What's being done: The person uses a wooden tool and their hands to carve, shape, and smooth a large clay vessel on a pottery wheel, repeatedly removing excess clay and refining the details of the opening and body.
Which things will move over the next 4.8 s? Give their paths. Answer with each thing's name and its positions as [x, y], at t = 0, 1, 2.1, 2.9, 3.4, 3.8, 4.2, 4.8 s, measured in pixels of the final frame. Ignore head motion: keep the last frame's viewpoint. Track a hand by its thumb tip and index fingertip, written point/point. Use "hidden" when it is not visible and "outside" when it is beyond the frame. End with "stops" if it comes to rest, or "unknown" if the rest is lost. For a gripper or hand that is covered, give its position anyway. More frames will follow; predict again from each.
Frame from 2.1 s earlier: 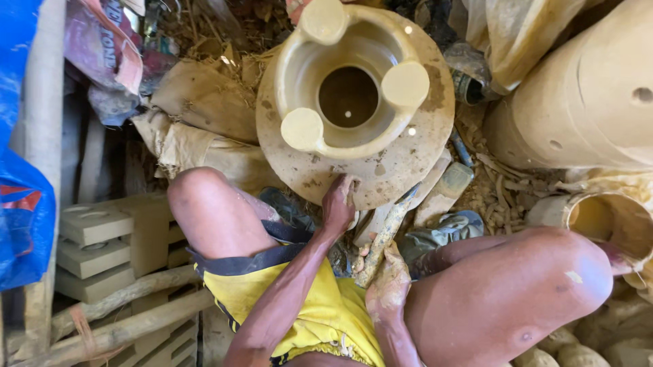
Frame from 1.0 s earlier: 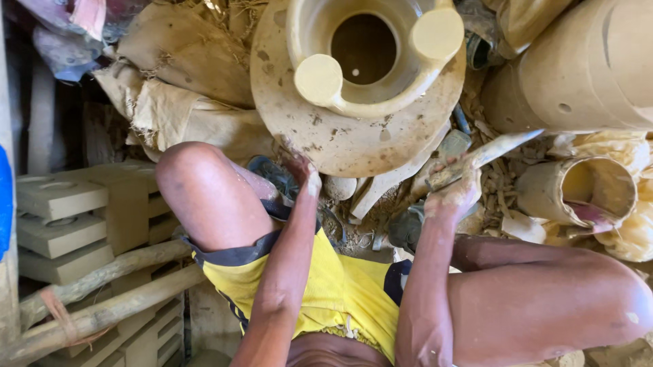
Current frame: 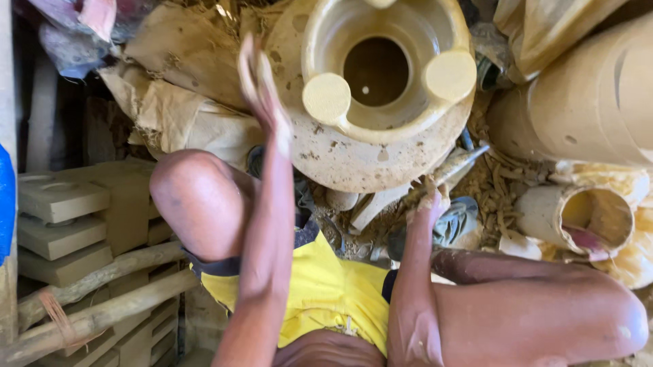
clay stove vessel with three knobs: [384, 63] [373, 78] [362, 85] [356, 74] [379, 64] [385, 62] [388, 82] [388, 82]
long clay-covered knife: [451, 171] [414, 185] [414, 188] [418, 194] stops
small carving knife: hidden hidden hidden hidden hidden hidden [424, 188] [412, 164]
left hand: [264, 61]/[246, 44] [308, 34]/[310, 27] [306, 44]/[311, 41] [309, 42]/[316, 44] [303, 33]/[314, 34] [279, 20]/[293, 19] [278, 3]/[289, 8] [393, 130]/[400, 120]
right hand: [427, 179]/[435, 174] [391, 200]/[398, 188] [382, 196]/[394, 191] [392, 205]/[408, 202] [384, 205]/[400, 201] [389, 215]/[392, 216] [422, 183]/[434, 178] [418, 150]/[429, 148]

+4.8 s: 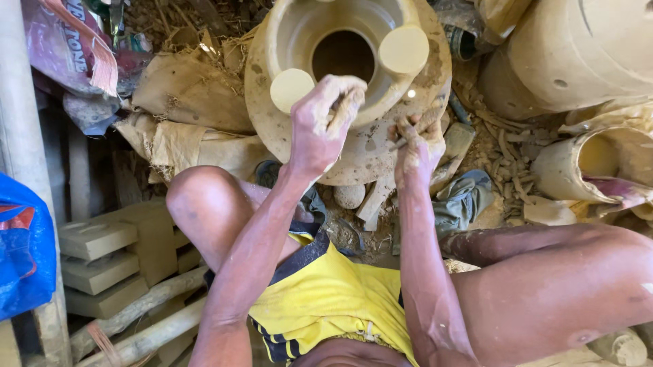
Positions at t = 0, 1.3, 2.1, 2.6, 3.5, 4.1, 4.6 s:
clay stove vessel with three knobs: [344, 55] [346, 67] [347, 72] [341, 68] [344, 75] [364, 67] [342, 68]
small carving knife: [405, 138] [408, 135] [411, 131] [405, 125] [406, 131] [413, 116] [411, 110]
left hand: [359, 98]/[361, 85] [372, 97]/[379, 75] [374, 99]/[381, 74] [372, 93]/[378, 71] [370, 92]/[375, 75] [366, 120]/[372, 117] [360, 137]/[317, 113]
right hand: [406, 122]/[418, 117] [413, 142]/[405, 141] [414, 133]/[405, 134] [409, 129]/[421, 118] [405, 125]/[403, 123] [414, 115]/[417, 112] [409, 109]/[403, 113]

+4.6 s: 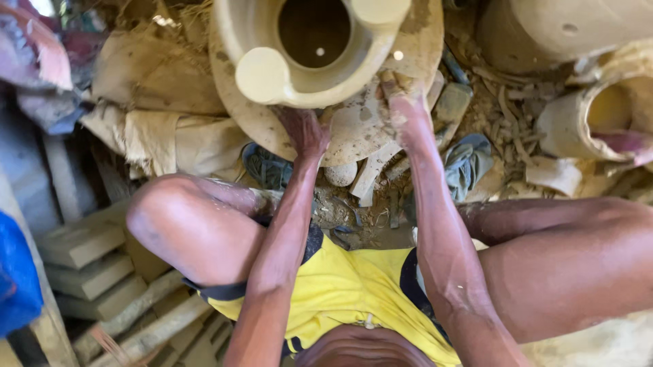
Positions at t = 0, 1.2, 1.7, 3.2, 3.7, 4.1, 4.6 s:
round pottery wheel: [326, 59] hidden hidden hidden [297, 56] stops
small carving knife: [389, 82] [355, 94] [373, 92] [340, 94] [336, 96] [353, 101] [352, 110]
right hand: [387, 81]/[381, 85] [353, 93]/[347, 112] [370, 84]/[364, 104] [337, 90]/[334, 105] [333, 91]/[329, 110] [343, 103]/[342, 105] [336, 124]/[353, 96]

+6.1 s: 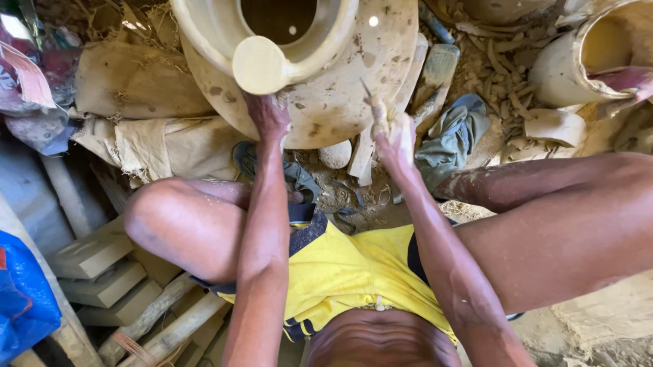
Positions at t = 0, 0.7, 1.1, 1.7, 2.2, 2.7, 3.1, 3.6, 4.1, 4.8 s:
clay stove vessel with three knobs: [267, 29] [271, 27] [267, 26] [269, 32] [258, 10] [247, 14] [246, 14] [244, 19] [238, 21] [231, 28]
round pottery wheel: [301, 46] [307, 45] [304, 41] [295, 38] [303, 32] stops
small carving knife: [369, 96] [366, 79] [354, 74] [346, 70] [348, 66] [350, 58] [347, 60] [350, 54] [353, 54] [343, 65]
left hand: [287, 97]/[259, 77] [315, 100]/[261, 84] [301, 96]/[250, 72] [290, 99]/[247, 77] [285, 96]/[249, 74] [276, 100]/[243, 80] [273, 98]/[243, 81] [276, 101]/[250, 85] [276, 100]/[255, 87] [283, 103]/[259, 90]
right hand: [377, 115]/[371, 105] [363, 94]/[371, 83] [359, 97]/[360, 79] [349, 84]/[360, 75] [356, 83]/[363, 58] [372, 84]/[357, 51] [374, 94]/[358, 59] [380, 93]/[358, 48] [376, 75]/[361, 50] [354, 94]/[361, 72]

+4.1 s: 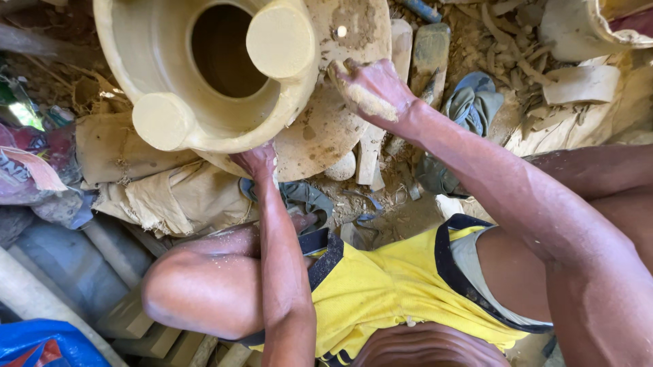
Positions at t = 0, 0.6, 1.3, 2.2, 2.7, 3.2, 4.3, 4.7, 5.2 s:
clay stove vessel with three knobs: [209, 61] [207, 69] [221, 59] [213, 40] [207, 49] [196, 48] [131, 81] [155, 101] [140, 122]
round pottery wheel: [273, 69] [273, 69] [273, 69] [273, 69] [273, 69] [273, 69] [247, 69] [242, 80] [228, 95]
small carving knife: [330, 71] [324, 80] [325, 66] [328, 31] [318, 39] [312, 49] [325, 68] [323, 69] [310, 92]
left hand: [268, 128]/[245, 120] [276, 128]/[249, 122] [296, 118]/[255, 115] [284, 114]/[245, 109] [286, 115]/[243, 115] [288, 110]/[239, 117] [283, 122]/[233, 128] [291, 121]/[237, 123] [294, 115]/[241, 123]
right hand: [360, 87]/[337, 65] [343, 108]/[345, 82] [350, 76]/[347, 54] [354, 48]/[340, 36] [338, 55]/[345, 43] [325, 74]/[338, 50] [333, 91]/[333, 61] [332, 90]/[323, 64] [324, 113]/[316, 79]

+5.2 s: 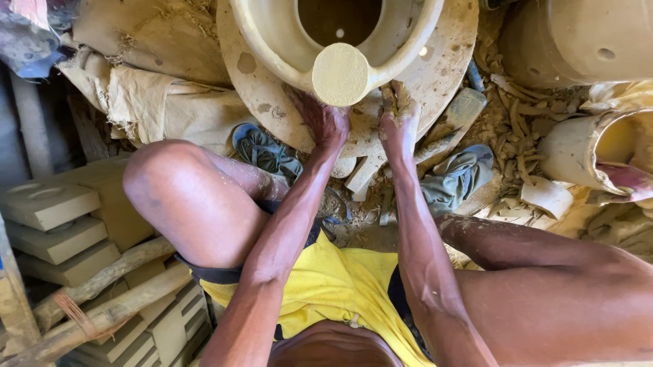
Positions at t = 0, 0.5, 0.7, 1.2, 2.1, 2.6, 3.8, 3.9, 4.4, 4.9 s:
clay stove vessel with three knobs: [338, 33] [332, 32] [332, 32] [332, 32] [332, 32] [332, 32] [332, 32] [332, 32] [339, 49] [338, 63]
round pottery wheel: [347, 51] [343, 53] [343, 53] [343, 53] [343, 53] [343, 53] [343, 53] [343, 53] [341, 63] [341, 71]
small carving knife: [389, 92] [382, 96] [377, 98] [391, 107] [429, 153] [455, 130] [576, 254] [606, 250] [565, 204] [402, 174]
curved clay cutout slab: hidden hidden hidden hidden [443, 85] [440, 88] [526, 189] [525, 195] stops
left hand: [353, 101]/[303, 80] [354, 100]/[304, 80] [355, 101]/[306, 81] [356, 102]/[306, 83] [367, 141]/[322, 109] [372, 140]/[337, 109] [363, 142]/[334, 108] [351, 139]/[325, 106] [281, 113]/[249, 114] [290, 119]/[267, 122]
right hand: [389, 117]/[401, 84] [386, 121]/[394, 90] [385, 118]/[388, 94] [397, 119]/[390, 112] [434, 152]/[423, 161] [435, 134]/[438, 133] [577, 258]/[583, 262] [603, 261]/[601, 260] [538, 223]/[541, 218] [397, 178]/[398, 165]

